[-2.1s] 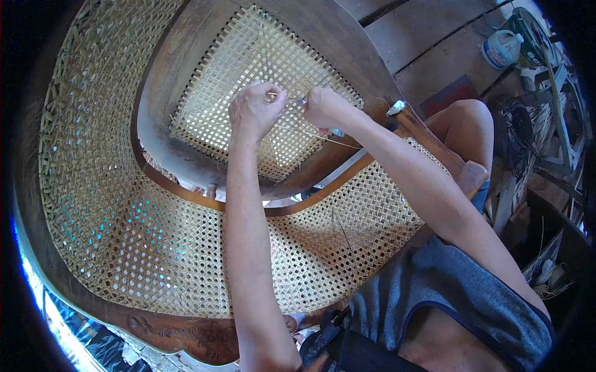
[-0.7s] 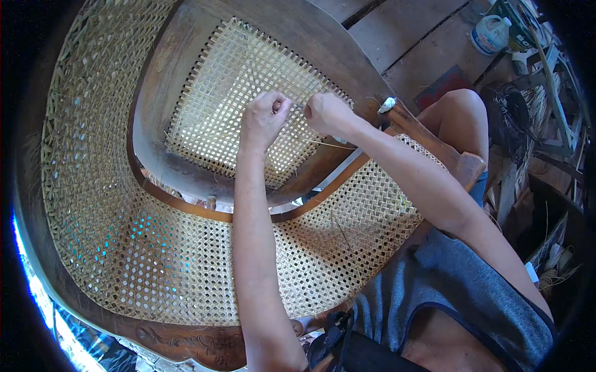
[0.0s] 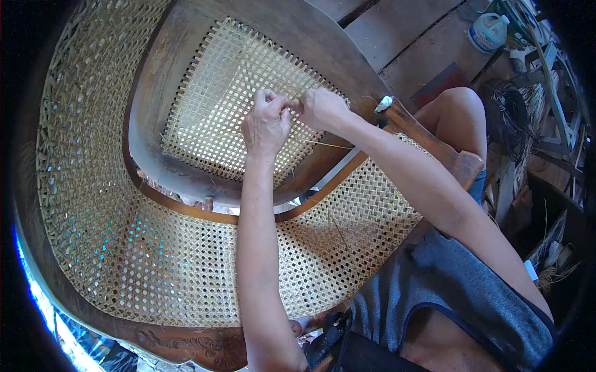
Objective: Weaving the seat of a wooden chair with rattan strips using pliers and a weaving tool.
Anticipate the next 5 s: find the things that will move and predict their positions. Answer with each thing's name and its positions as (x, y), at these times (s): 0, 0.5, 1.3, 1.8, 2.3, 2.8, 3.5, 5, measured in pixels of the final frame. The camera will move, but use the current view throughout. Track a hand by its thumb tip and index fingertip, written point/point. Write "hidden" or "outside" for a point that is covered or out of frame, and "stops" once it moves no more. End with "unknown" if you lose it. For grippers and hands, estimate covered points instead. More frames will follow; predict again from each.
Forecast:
metal weaving tool with light blue handle: (315, 113) (310, 103) (370, 87) (325, 123) (321, 122) (347, 99) (335, 125) (381, 116)
thin rattan strip: (294, 104) (291, 102) (348, 94) (297, 102) (294, 102) (325, 104) (310, 101) (345, 97)
left hand: (287, 111)/(285, 103) (276, 114)/(274, 105) (340, 98)/(338, 96) (289, 102)/(284, 101) (286, 101)/(282, 101) (292, 109)/(289, 105) (301, 99)/(297, 99) (300, 105)/(300, 104)
right hand: (302, 109)/(312, 112) (311, 113)/(314, 106) (355, 99)/(361, 97) (317, 117)/(320, 126) (308, 114)/(313, 115) (345, 98)/(360, 102) (324, 116)/(329, 123) (367, 97)/(382, 103)

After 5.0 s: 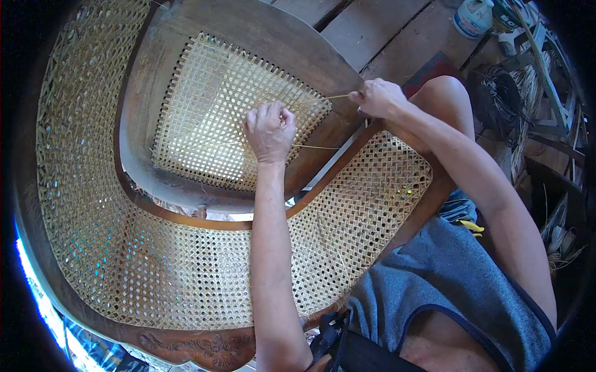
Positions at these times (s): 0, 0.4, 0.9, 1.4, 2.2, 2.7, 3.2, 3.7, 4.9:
metal weaving tool with light blue handle: (365, 113) (362, 117) (318, 124) (329, 131) (362, 110) (329, 124) (336, 127) hidden (341, 123)
thin rattan strip: (326, 98) (332, 95) (296, 107) (294, 105) (346, 99) (303, 105) (306, 102) (311, 105) (312, 102)
left hand: (281, 111)/(281, 109) (324, 101)/(324, 97) (285, 108)/(283, 107) (291, 109)/(288, 107) (333, 102)/(332, 100) (293, 104)/(290, 104) (297, 102)/(293, 102) (300, 109)/(298, 107) (304, 99)/(301, 97)
right hand: (349, 96)/(365, 100) (342, 99)/(359, 107) (304, 112)/(313, 118) (299, 111)/(310, 119) (354, 99)/(366, 103) (316, 114)/(319, 119) (311, 112)/(317, 118) (316, 102)/(329, 107) (323, 111)/(330, 115)

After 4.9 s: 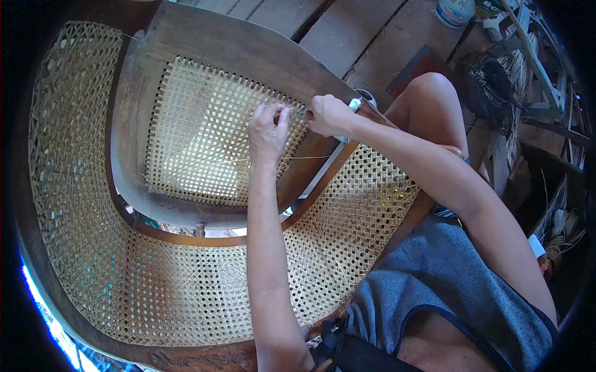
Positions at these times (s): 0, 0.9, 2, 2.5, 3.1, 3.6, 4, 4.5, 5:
metal weaving tool with light blue handle: (328, 129) hidden (307, 110) hidden hidden hidden hidden (322, 99) (318, 104)
left hand: (287, 110)/(284, 108) (291, 117)/(289, 113) (291, 104)/(293, 110) (292, 106)/(293, 111) (292, 109)/(287, 113) (292, 109)/(289, 114) (298, 107)/(296, 110) stops
right hand: (308, 119)/(316, 122) (302, 113)/(310, 114) (315, 112)/(320, 112) (318, 108)/(320, 106) (302, 118)/(303, 127) (301, 115)/(304, 129) (305, 115)/(306, 125) (313, 107)/(319, 105) (313, 108)/(320, 105)

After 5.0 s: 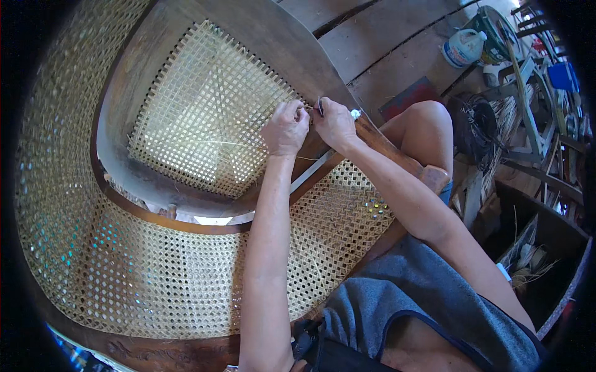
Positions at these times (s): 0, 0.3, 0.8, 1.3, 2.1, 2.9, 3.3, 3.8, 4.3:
metal weaving tool with light blue handle: (320, 108) (318, 109) hidden hidden (345, 118) (328, 101) (333, 100) (335, 97) (376, 129)
thin rattan strip: (309, 108) (310, 106) (310, 107) (310, 105) (316, 105) (310, 104) (315, 106) (319, 101) (325, 104)
left hand: (301, 110)/(299, 106) (304, 109)/(302, 106) (304, 109)/(302, 105) (305, 109)/(304, 105) (305, 107)/(304, 106) (305, 109)/(302, 106) (306, 108)/(303, 106) (299, 127)/(292, 119) (340, 194)/(324, 166)
right hand: (315, 110)/(322, 109) (317, 110)/(323, 106) (325, 109)/(326, 105) (325, 106)/(327, 102) (327, 104)/(328, 102) (320, 103)/(320, 95) (327, 108)/(325, 101) (330, 102)/(332, 95) (339, 99)/(335, 103)

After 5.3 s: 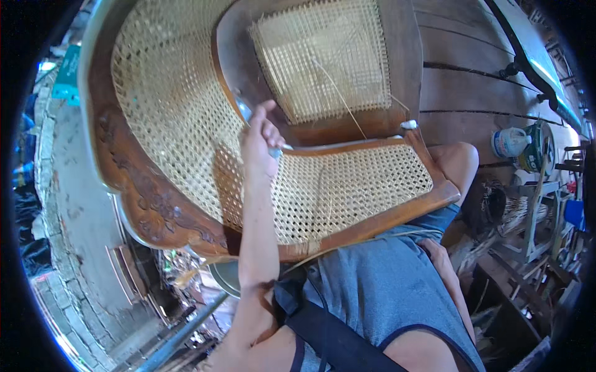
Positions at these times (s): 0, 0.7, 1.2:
metal weaving tool with light blue handle: (258, 128) (250, 66) (266, 70)
yellow utility knife: hidden (418, 135) (382, 147)
left hand: (262, 106)/(273, 102) (268, 57)/(272, 60) (273, 63)/(286, 66)
right hand: (422, 252)/(420, 242) (424, 123)/(404, 116) (368, 155)/(368, 152)

